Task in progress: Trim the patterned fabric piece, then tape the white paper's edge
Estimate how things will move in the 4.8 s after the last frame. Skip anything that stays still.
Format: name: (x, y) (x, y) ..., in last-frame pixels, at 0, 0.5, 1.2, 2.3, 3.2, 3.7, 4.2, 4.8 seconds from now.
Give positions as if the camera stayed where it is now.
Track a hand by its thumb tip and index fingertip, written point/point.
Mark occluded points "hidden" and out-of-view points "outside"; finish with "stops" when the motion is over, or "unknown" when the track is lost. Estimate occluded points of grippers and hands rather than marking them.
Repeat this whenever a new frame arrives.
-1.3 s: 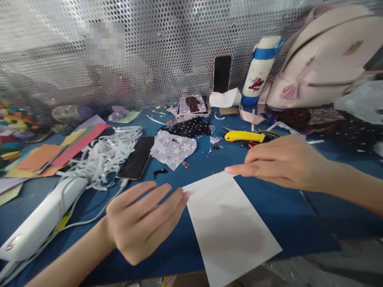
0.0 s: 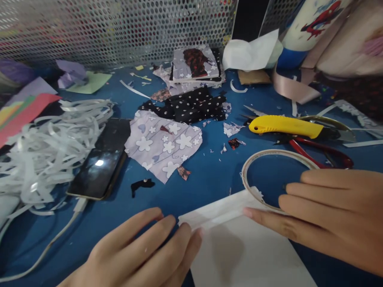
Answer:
white tape roll: (280, 180) (283, 188) (280, 185) (281, 182) (279, 181) (276, 182) (277, 184) (283, 187)
left hand: (181, 236)/(196, 238) (174, 245)/(187, 251) (176, 241)/(193, 239) (183, 232)/(198, 234) (181, 231)/(195, 232) (178, 242)/(195, 238) unknown
right hand: (298, 233)/(247, 214) (304, 251)/(249, 226) (295, 244)/(245, 220) (289, 233)/(242, 211) (287, 231)/(242, 212) (286, 227)/(242, 212) (293, 227)/(244, 214) (282, 226)/(247, 213)

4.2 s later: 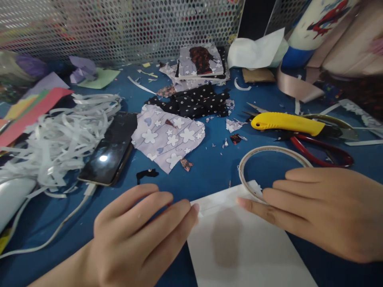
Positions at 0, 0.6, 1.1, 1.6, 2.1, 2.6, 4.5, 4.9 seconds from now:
right hand: (288, 215)/(242, 204) (277, 213)/(245, 203) (277, 211)/(247, 202) (285, 216)/(243, 202) (288, 216)/(241, 202) (286, 217)/(240, 203) (274, 205)/(244, 201) (273, 206)/(245, 201)

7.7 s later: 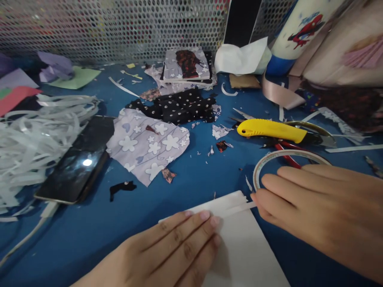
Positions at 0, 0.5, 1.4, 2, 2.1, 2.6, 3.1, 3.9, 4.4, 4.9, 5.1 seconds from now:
white tape roll: (292, 180) (288, 177) (278, 186) stops
left hand: (198, 281)/(218, 241) (201, 279)/(219, 240) outside/(226, 267) (237, 268)/(235, 235) (237, 260)/(229, 228) (237, 264)/(247, 212) (238, 258)/(243, 212) (240, 263)/(243, 211) (237, 264)/(243, 212) (239, 266)/(244, 213) (235, 261)/(240, 212)
right hand: (274, 197)/(265, 206) (275, 196)/(267, 206) (280, 139)/(283, 128) unknown

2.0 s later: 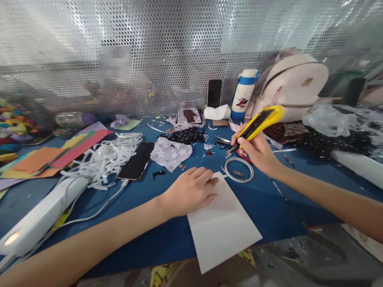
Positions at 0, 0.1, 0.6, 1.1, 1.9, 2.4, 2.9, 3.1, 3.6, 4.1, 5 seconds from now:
yellow utility knife: (256, 127) (257, 132) (267, 145) (261, 158) (259, 168) (258, 176) (258, 174) (258, 172) (262, 190) (268, 187) (252, 166)
left hand: (215, 193)/(214, 183) (216, 191)/(212, 183) (218, 201)/(221, 176) stops
right hand: (238, 138)/(239, 134) (233, 142)/(234, 141) (238, 157)/(237, 152) (236, 166)/(236, 161) (232, 174)/(236, 169) (231, 176)/(234, 176) (232, 172)/(237, 170) (232, 170)/(235, 172) (232, 177)/(238, 182) (235, 176)/(241, 180) (232, 155)/(231, 152)

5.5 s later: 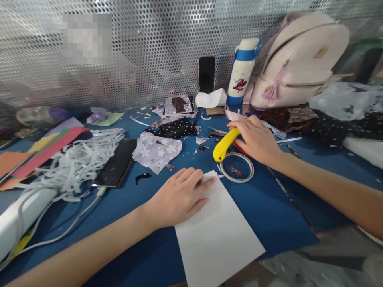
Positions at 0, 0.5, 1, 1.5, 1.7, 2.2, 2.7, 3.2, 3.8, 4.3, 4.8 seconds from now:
white tape roll: (236, 167) (232, 167) (231, 158) (234, 159) (236, 158) (230, 150) (221, 162) (219, 164) (223, 151) (224, 152) (223, 154)
yellow utility knife: (228, 141) (212, 139) stops
small white tape scrap: (218, 167) (219, 167) (217, 166) (217, 168) (219, 170) (211, 158) (205, 173) (202, 176) (196, 168) (187, 168) (185, 165)
left hand: (206, 197)/(214, 180) (207, 197)/(214, 181) (206, 195)/(214, 183) (206, 193)/(215, 181) (209, 191)/(216, 181) (206, 191)/(213, 180) (198, 173)/(200, 166) (197, 173)/(200, 177) (192, 167)/(193, 173) (183, 157)/(182, 173) (184, 158)/(179, 178)
right hand: (236, 137)/(229, 127) (222, 183)/(233, 176) (227, 168)/(231, 169) (224, 170)/(238, 173) (225, 171)/(239, 174) (231, 160)/(234, 164) (226, 172)/(227, 176) (224, 175)/(224, 178) (227, 162)/(227, 165) stops

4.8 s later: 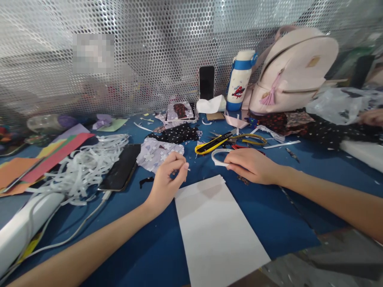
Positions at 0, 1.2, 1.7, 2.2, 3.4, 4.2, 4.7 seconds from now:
white tape roll: (224, 158) (208, 177) (208, 182) (219, 177) (221, 175) stops
left hand: (187, 162)/(182, 182) (196, 181)/(194, 182) (187, 198)/(186, 208) (165, 200)/(171, 210) (175, 207)/(175, 215) (177, 196)/(181, 202) (177, 198)/(181, 202)
right hand: (228, 167)/(229, 170) (212, 185)/(212, 189) (211, 193)/(203, 186) (224, 179)/(208, 187) (219, 193)/(205, 194) (218, 193)/(202, 194) (219, 190)/(202, 193)

